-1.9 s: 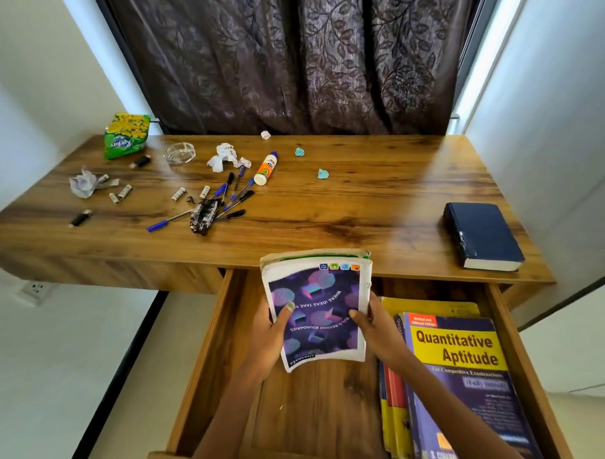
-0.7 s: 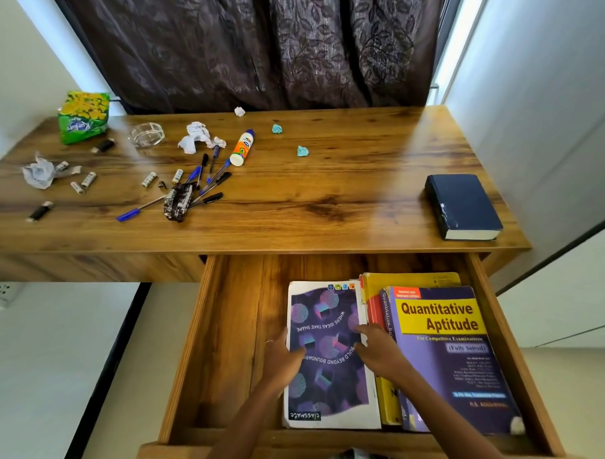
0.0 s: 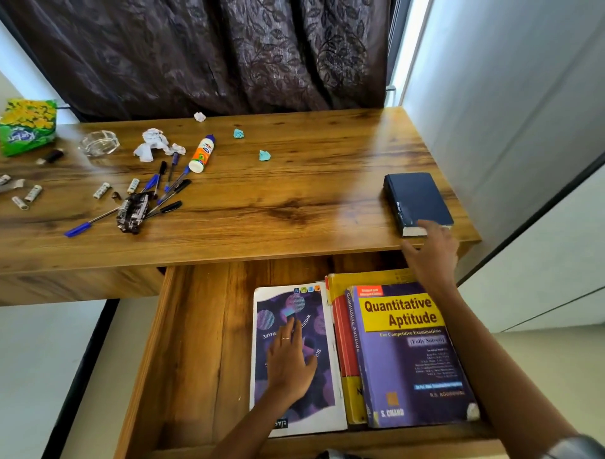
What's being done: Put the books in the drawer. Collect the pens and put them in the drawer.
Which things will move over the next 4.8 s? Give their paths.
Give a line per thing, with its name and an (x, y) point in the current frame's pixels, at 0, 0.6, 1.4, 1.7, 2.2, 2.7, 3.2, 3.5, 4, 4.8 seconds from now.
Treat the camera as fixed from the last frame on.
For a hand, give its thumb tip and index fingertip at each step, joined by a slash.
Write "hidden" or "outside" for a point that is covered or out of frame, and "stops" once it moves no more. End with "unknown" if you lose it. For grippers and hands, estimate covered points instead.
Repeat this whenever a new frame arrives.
purple patterned notebook stack: (296, 358) (294, 340) stops
dark blue book: (417, 203) (416, 204) (371, 262) (345, 299) (308, 378) (312, 384) (313, 384) (306, 383) (310, 368) (347, 371)
left hand: (317, 346)/(297, 313) (315, 352)/(300, 317) (369, 271)/(353, 263) (334, 308)/(323, 294) (303, 392)/(291, 373) (308, 397)/(293, 370) (303, 392)/(292, 374) (273, 390)/(257, 368) (211, 387)/(211, 367) (152, 405)/(154, 361)
right hand: (404, 239)/(420, 221) (394, 231)/(436, 207) (354, 307)/(387, 267) (358, 290)/(366, 279) (315, 375)/(322, 348) (289, 361)/(294, 326) (292, 365)/(294, 325) (289, 386)/(287, 345) (242, 401)/(246, 362) (118, 384)/(131, 347)

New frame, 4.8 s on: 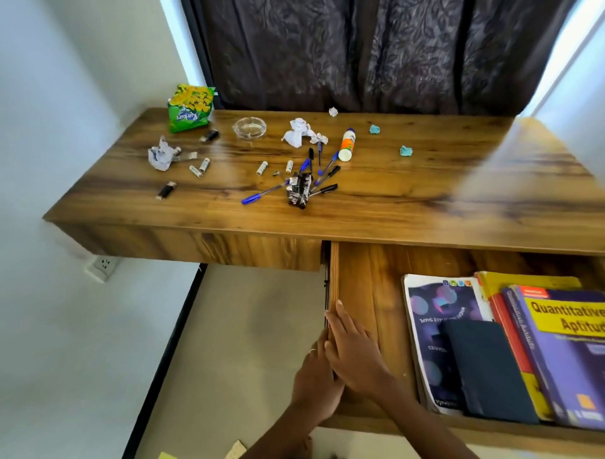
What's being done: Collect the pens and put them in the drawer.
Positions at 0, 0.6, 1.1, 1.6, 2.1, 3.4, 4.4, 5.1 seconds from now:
dark foil wrapper: (299, 189) (299, 189) (299, 189) (292, 185) (348, 158) (347, 147) stops
black pen: (322, 190) (322, 190) (322, 190) (322, 190) (322, 190) (286, 192) (282, 188) (276, 186)
black pen: (326, 178) (326, 178) (326, 178) (326, 178) (326, 178) (317, 185) (277, 173) (273, 172)
black pen: (311, 161) (311, 161) (311, 161) (311, 161) (311, 161) (311, 161) (311, 161) (300, 147)
left hand: (358, 359)/(337, 324) (334, 300)/(330, 262) (273, 230)/(280, 205) (260, 186)/(263, 168) (278, 170)/(284, 158) (287, 167)/(297, 163) (279, 156)/(292, 160) (273, 157)/(287, 160)
right hand: (324, 336)/(325, 306) (321, 286)/(330, 262) (271, 220)/(289, 201) (282, 194)/(299, 173) (340, 165)/(355, 156) (323, 162)/(330, 156) (303, 152)/(304, 146) (296, 154)/(299, 146)

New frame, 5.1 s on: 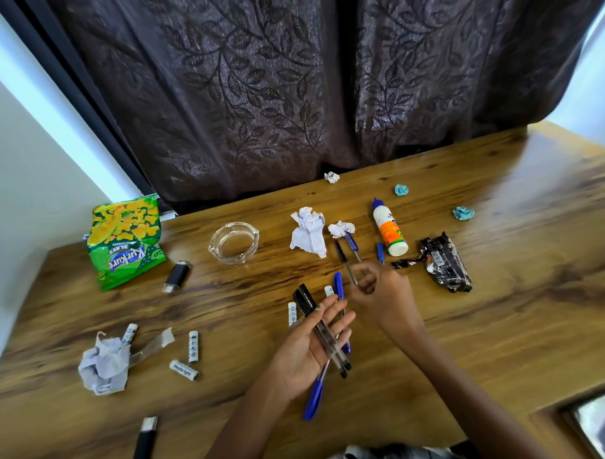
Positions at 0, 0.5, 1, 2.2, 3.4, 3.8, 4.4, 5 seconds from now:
black pen: (323, 330) (307, 328) (309, 331) (281, 330) (306, 332) stops
black pen: (326, 326) (311, 325) (312, 328) (287, 329) (313, 330) stops
black pen: (347, 265) (308, 315) (314, 322) (288, 321) (311, 317) (314, 322) stops
blue pen: (342, 310) (342, 310) (356, 294) (293, 316) (319, 314) (321, 319) stops
blue pen: (320, 380) (320, 380) (320, 380) (322, 378) (333, 304) (324, 315) stops
blue pen: (381, 257) (381, 257) (381, 257) (381, 257) (381, 257) (381, 257) (378, 267) (328, 307)
left hand: (325, 310)/(342, 299) (317, 307)/(321, 286) (319, 308)/(327, 293) (294, 303)/(302, 288) (317, 303)/(325, 291) (326, 306)/(331, 293) (325, 307)/(328, 294) (331, 306)/(334, 294)
right hand: (353, 287)/(350, 269) (346, 299)/(345, 295) (356, 304)/(356, 284) (329, 354)/(315, 340) (339, 315)/(332, 306) (334, 319)/(328, 316) (381, 277)/(382, 265) (329, 309)/(320, 298)

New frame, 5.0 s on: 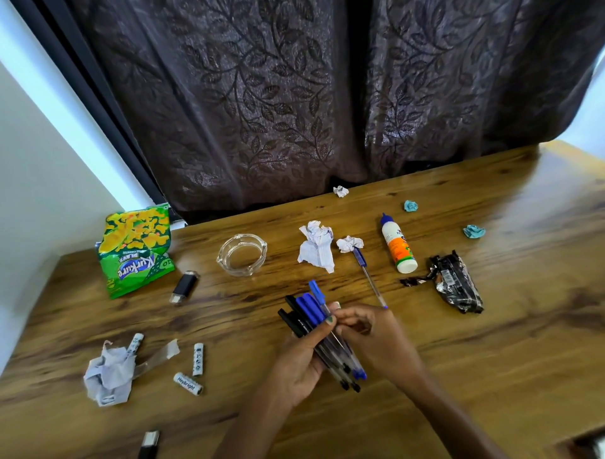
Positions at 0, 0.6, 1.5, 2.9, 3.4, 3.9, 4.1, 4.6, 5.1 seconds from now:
black pen: (314, 349) (311, 351) (332, 409) outside hidden hidden hidden hidden hidden
black pen: (322, 349) (321, 351) (342, 409) outside hidden hidden hidden hidden hidden
black pen: (320, 341) (319, 343) (341, 398) outside hidden hidden hidden hidden hidden
blue pen: (327, 338) (325, 340) (348, 395) outside hidden hidden hidden hidden hidden
blue pen: (333, 335) (331, 336) (357, 396) outside hidden hidden hidden hidden hidden
blue pen: (336, 325) (338, 330) (363, 393) outside hidden hidden hidden hidden hidden
blue pen: (371, 279) (365, 272) (371, 388) outside hidden hidden hidden hidden hidden
left hand: (339, 325)/(341, 311) (336, 325)/(339, 312) (363, 378)/(361, 368) outside outside outside outside outside outside
right hand: (337, 327)/(327, 315) (371, 284)/(369, 268) (374, 390)/(367, 376) outside outside outside outside outside outside

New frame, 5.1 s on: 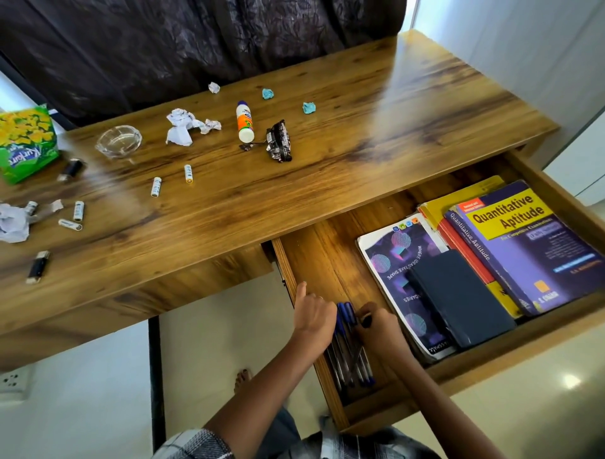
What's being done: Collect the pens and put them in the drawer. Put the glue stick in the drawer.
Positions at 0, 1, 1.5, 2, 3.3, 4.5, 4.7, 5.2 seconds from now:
white and orange glue bottle: (245, 122) (245, 122) (245, 122) (245, 122) (245, 122) (230, 113) (216, 107) (290, 167)
left hand: (325, 313)/(322, 317) (326, 312)/(339, 301) (325, 312)/(334, 306) (327, 316)/(350, 298) (268, 262)/(270, 233) (221, 203)/(219, 185) (221, 202)/(220, 185) (224, 205)/(221, 189)
right hand: (358, 327)/(357, 319) (368, 333)/(359, 307) (364, 337)/(355, 307) (374, 329)/(360, 317) (300, 266)/(296, 239) (243, 133)/(244, 104) (227, 130)/(232, 97) (302, 202)/(315, 163)

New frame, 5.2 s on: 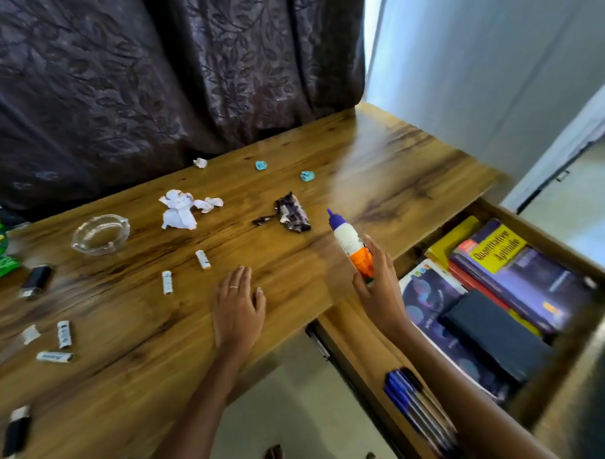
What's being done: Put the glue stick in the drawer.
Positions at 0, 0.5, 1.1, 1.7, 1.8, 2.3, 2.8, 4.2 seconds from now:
white and orange glue bottle: (353, 246) (452, 363) (453, 366) (482, 386) (499, 391) (521, 375) (521, 375) hidden
wooden drawer: (458, 326) (458, 326) (458, 326) (458, 326) (458, 326) (458, 326) (428, 315) (408, 262)
left hand: (257, 289)/(246, 271) (349, 326)/(322, 299) (395, 364)/(394, 362) (409, 359)/(406, 354) (423, 361)/(420, 349) outside/(518, 405) (500, 449)/(481, 363) (365, 322)/(339, 286)
right hand: (355, 275)/(364, 236) (447, 384)/(448, 349) (437, 382)/(441, 351) (457, 390)/(462, 368) (472, 396)/(471, 380) (530, 442)/(535, 401) (501, 416)/(509, 377) (380, 300)/(370, 279)

